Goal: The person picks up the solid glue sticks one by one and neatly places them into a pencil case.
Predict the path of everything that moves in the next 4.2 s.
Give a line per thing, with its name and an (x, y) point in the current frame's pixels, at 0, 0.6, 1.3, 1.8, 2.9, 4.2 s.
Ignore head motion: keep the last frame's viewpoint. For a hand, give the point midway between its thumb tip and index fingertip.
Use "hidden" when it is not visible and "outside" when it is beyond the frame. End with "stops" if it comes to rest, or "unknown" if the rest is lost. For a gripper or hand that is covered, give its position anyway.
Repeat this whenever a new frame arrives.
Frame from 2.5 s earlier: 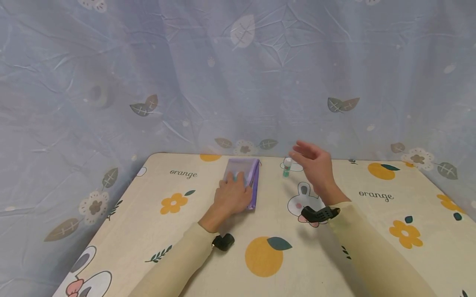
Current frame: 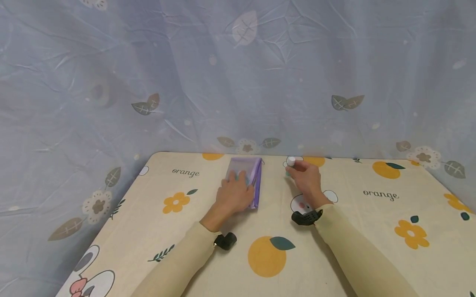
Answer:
white glue stick with green base: (290, 167) (286, 167) (274, 170) (266, 171) hidden hidden
right hand: (288, 164) (284, 164) (273, 165) (265, 168) (254, 174) (265, 176)

